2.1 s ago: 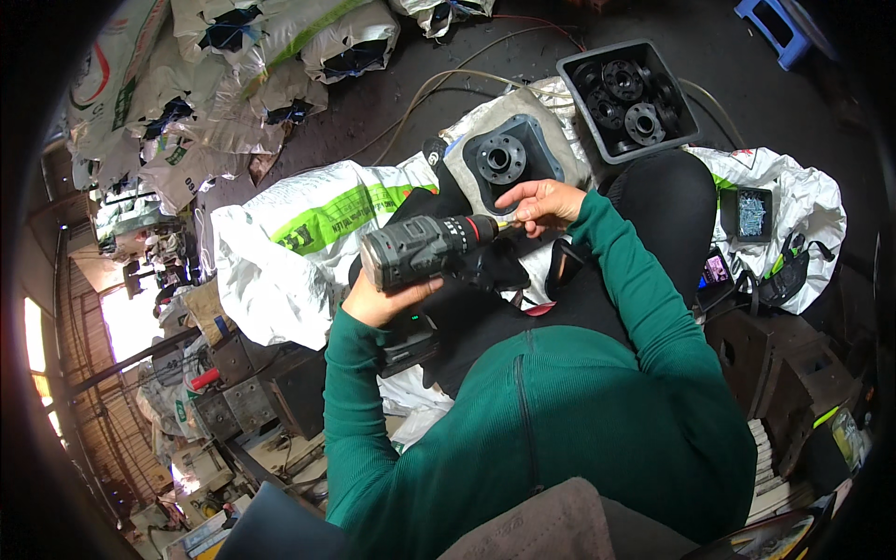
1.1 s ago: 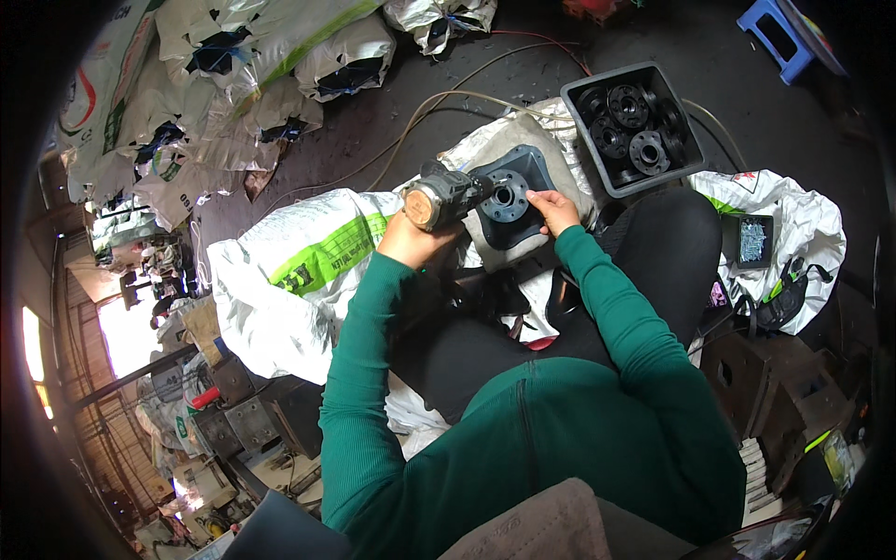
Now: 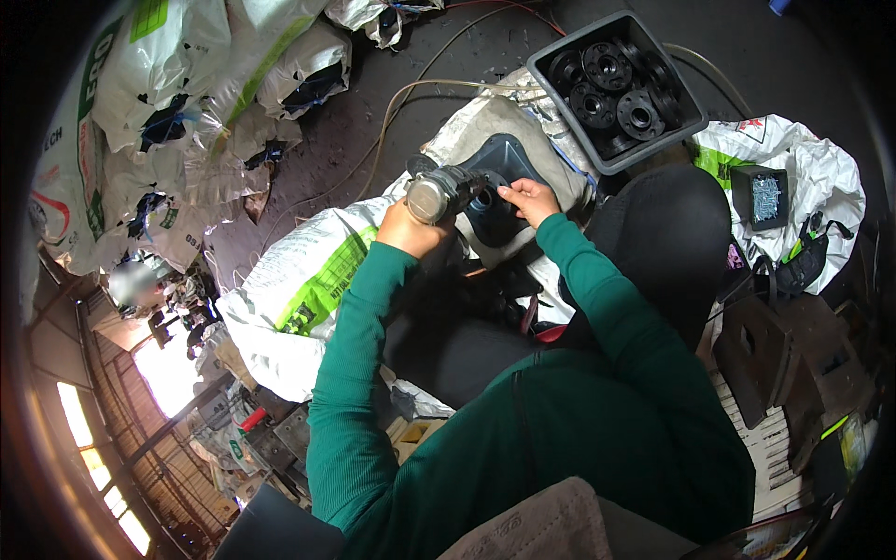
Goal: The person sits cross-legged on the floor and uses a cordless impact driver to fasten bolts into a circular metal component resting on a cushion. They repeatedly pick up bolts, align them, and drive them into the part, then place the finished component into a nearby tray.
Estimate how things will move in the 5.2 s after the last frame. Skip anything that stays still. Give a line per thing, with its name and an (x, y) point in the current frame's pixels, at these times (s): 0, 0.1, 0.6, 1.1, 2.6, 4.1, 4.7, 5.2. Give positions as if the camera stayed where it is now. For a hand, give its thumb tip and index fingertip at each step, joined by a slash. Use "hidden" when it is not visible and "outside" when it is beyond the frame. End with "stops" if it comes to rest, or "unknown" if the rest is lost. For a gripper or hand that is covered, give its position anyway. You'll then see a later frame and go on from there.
cordless impact driver: (441, 193) (438, 190) (442, 281) (431, 308) (422, 250) (422, 229) (377, 303) (385, 334)
left hand: (446, 225)/(439, 197) (450, 221)/(439, 194) (466, 314)/(446, 277) (461, 343)/(445, 314) (436, 283)/(424, 252) (430, 264)/(419, 233) (403, 328)/(391, 310) (415, 354)/(409, 343)
right hand: (498, 191)/(504, 195) (498, 188)/(504, 193) (528, 196)/(517, 166) (525, 226)/(509, 175) (506, 186)/(513, 179) (485, 191)/(496, 179) (668, 116)/(665, 102) (751, 192)/(750, 187)

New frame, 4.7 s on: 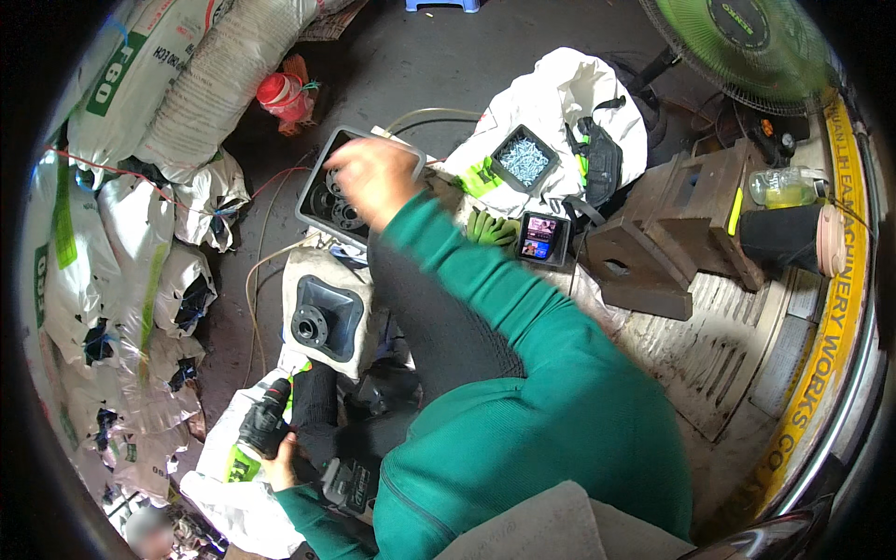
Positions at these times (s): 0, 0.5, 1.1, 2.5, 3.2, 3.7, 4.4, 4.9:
cordless impact driver: (265, 424) (277, 443) (287, 439) (293, 444) (290, 363) (291, 358) (293, 342) (363, 466)
black round flange with square base: (319, 321) (319, 321) (319, 321) (319, 321) (322, 317) (320, 316) (322, 313) (330, 378)
small silver bolt: hidden hidden (347, 248) (320, 356) hidden hidden hidden hidden
left hand: (290, 435)/(280, 429) (304, 450)/(299, 446) (326, 456)/(305, 437) (312, 453)/(289, 427) (308, 385)/(292, 365) (307, 384)/(290, 360) (307, 369)/(297, 353) (371, 478)/(344, 447)
right hand: (352, 185)/(346, 178) (524, 167)/(522, 164) (359, 245)/(348, 245) (317, 343)/(319, 353) (336, 333)/(345, 327) (330, 339)/(340, 337) (331, 336)/(337, 330) (355, 383)/(353, 369)

